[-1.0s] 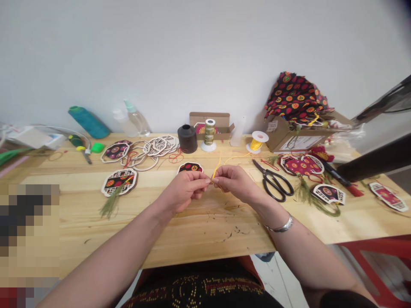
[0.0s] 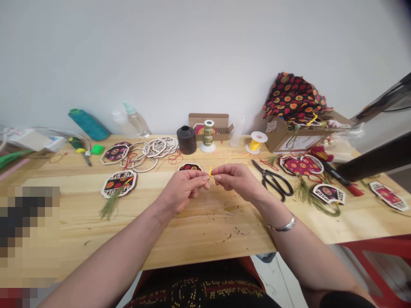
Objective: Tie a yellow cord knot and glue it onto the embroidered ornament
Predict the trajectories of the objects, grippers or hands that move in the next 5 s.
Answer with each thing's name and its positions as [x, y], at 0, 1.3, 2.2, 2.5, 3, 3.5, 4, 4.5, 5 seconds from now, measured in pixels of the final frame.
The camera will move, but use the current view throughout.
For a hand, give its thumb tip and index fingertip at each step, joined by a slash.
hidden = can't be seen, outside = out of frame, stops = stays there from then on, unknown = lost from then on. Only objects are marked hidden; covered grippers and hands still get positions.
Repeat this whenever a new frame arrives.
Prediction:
left hand: [210, 177]/[209, 183] [209, 174]/[208, 179] [214, 182]/[218, 183] [214, 182]/[217, 182] [215, 181]/[216, 181] [215, 182]/[215, 185] [212, 178]/[213, 179] stops

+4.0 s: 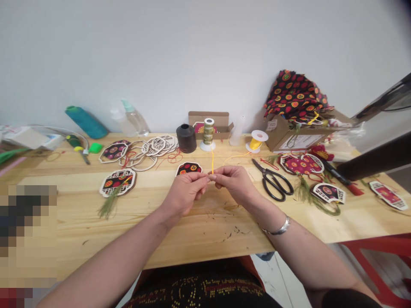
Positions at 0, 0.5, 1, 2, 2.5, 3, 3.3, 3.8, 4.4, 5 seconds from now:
left hand: [213, 178]/[213, 179] [212, 177]/[212, 180] [212, 175]/[212, 181] [213, 184]/[219, 186] [212, 179]/[212, 171] [212, 180]/[215, 181] [212, 179]/[215, 178] [211, 178]/[213, 179] [206, 172]/[206, 174] [207, 171]/[207, 174]
right hand: [208, 176]/[211, 178] [208, 173]/[214, 179] [213, 171]/[215, 178] [214, 168]/[218, 176] [212, 172]/[216, 178] [209, 173]/[214, 179] [209, 173]/[216, 178] [209, 173]/[215, 178] [212, 173]/[216, 178] [208, 188]/[206, 190]

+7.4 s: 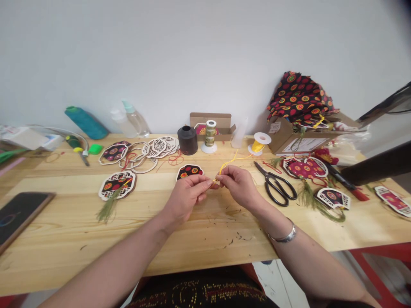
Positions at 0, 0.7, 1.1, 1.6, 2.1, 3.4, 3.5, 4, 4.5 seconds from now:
left hand: [213, 181]/[216, 184] [214, 189]/[221, 189] [209, 183]/[208, 173] [217, 186]/[218, 181] [214, 185]/[216, 184] [214, 183]/[214, 184] [214, 184]/[214, 184] [216, 186]/[217, 185] [216, 188]/[217, 186]
right hand: [217, 176]/[221, 182] [215, 175]/[221, 182] [216, 176]/[221, 183] [214, 181]/[217, 186] [214, 180]/[217, 184] [212, 180]/[216, 182] [212, 180]/[217, 182] [214, 181]/[220, 182] [215, 185]/[220, 183]

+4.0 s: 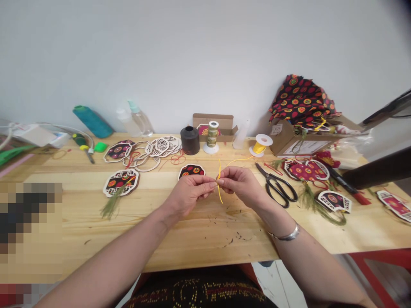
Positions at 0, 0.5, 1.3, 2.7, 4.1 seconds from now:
yellow cord: [218, 179] [218, 179] [212, 172] [212, 176] [218, 176]
left hand: [217, 185]/[218, 184] [217, 187]/[218, 186] [212, 177]/[212, 179] [213, 179]/[211, 178] [216, 183]/[217, 184]
right hand: [216, 181]/[221, 181] [217, 184]/[221, 183] [215, 181]/[217, 186] [215, 185]/[215, 189] [211, 178]/[213, 183]

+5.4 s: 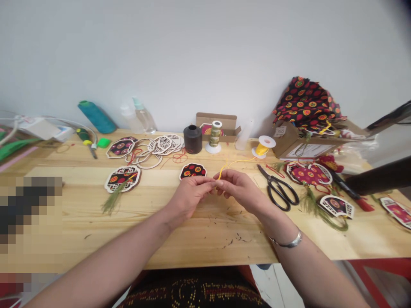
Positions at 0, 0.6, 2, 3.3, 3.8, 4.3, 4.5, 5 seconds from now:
left hand: [220, 183]/[220, 186] [219, 183]/[219, 185] [220, 184]/[219, 187] [219, 190]/[220, 175] [220, 188]/[223, 183] [217, 186]/[220, 184] stops
right hand: [216, 180]/[215, 183] [219, 182]/[215, 181] [222, 178]/[226, 185] [219, 180]/[223, 187] [218, 182]/[222, 188] [217, 181]/[222, 184] stops

